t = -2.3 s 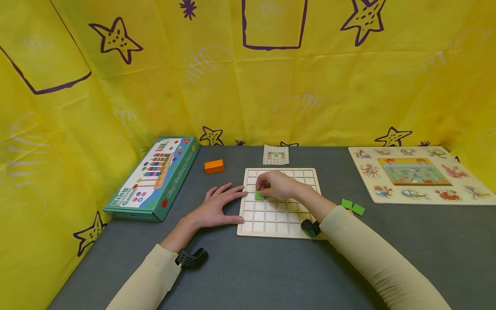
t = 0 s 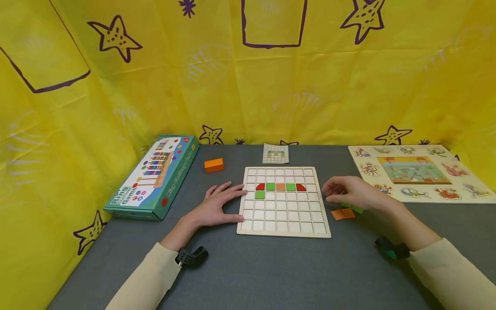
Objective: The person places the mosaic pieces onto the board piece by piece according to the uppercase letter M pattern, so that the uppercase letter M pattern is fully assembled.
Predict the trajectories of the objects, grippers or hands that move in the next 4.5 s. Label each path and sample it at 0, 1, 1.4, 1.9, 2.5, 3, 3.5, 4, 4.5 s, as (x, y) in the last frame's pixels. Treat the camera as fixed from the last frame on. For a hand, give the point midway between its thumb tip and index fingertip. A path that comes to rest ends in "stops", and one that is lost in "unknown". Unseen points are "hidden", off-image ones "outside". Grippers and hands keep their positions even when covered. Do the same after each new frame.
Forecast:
orange square tile: (338, 214) (337, 214) (337, 214) (336, 213) (324, 202) (302, 197) (281, 196) (266, 199) (260, 202)
right hand: (324, 199) (331, 217) (331, 216) (329, 214) (320, 202) (298, 195) (276, 194) (262, 197) (255, 200)

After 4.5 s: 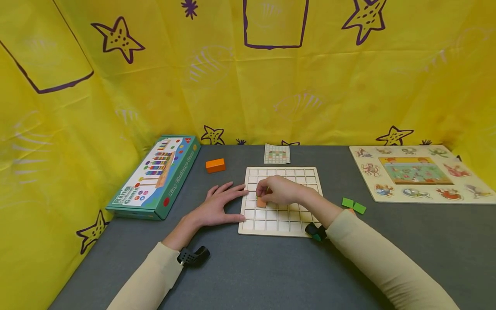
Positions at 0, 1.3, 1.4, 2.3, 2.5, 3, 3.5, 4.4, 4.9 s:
green square tile: (348, 203) (348, 203) (348, 203) (348, 203) (348, 203) (347, 202) (346, 201) (316, 193) (298, 191)
right hand: (256, 200) (293, 194) (296, 194) (333, 197) (338, 199) (342, 203) (342, 203) (313, 190) (293, 189)

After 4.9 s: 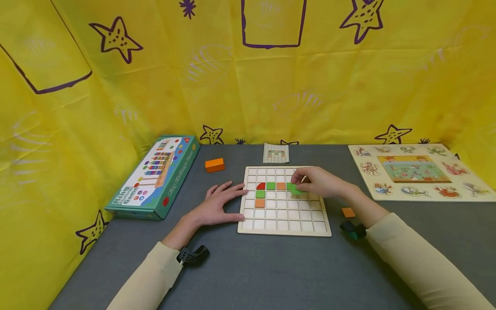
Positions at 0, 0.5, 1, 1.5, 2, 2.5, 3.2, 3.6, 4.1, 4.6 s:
green square tile: (297, 190) (283, 193) stops
right hand: (292, 188) (279, 190) (278, 193) (291, 189) (307, 191) (324, 197) (338, 210) (341, 214) (339, 213) (348, 208)

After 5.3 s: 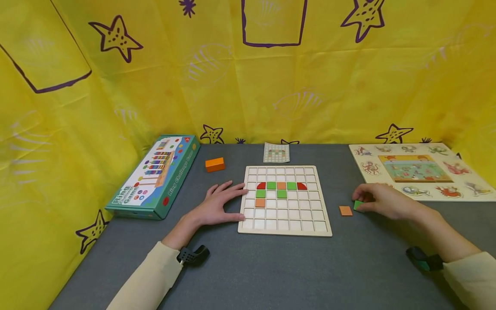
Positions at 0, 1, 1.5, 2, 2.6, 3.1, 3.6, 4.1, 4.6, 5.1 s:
green square tile: (359, 205) (333, 198) (315, 194) (304, 194) stops
right hand: (353, 207) (329, 195) (311, 191) (301, 191) (303, 191) (315, 194) (331, 200) (338, 208) (340, 213) (342, 212)

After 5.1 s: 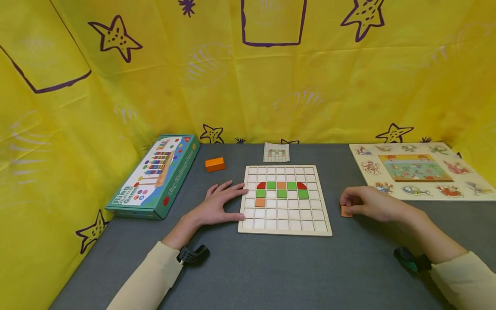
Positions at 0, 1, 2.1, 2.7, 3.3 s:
orange square tile: (346, 211) (316, 199) (305, 203) stops
right hand: (342, 211) (313, 198) (305, 201) (310, 201) (321, 202)

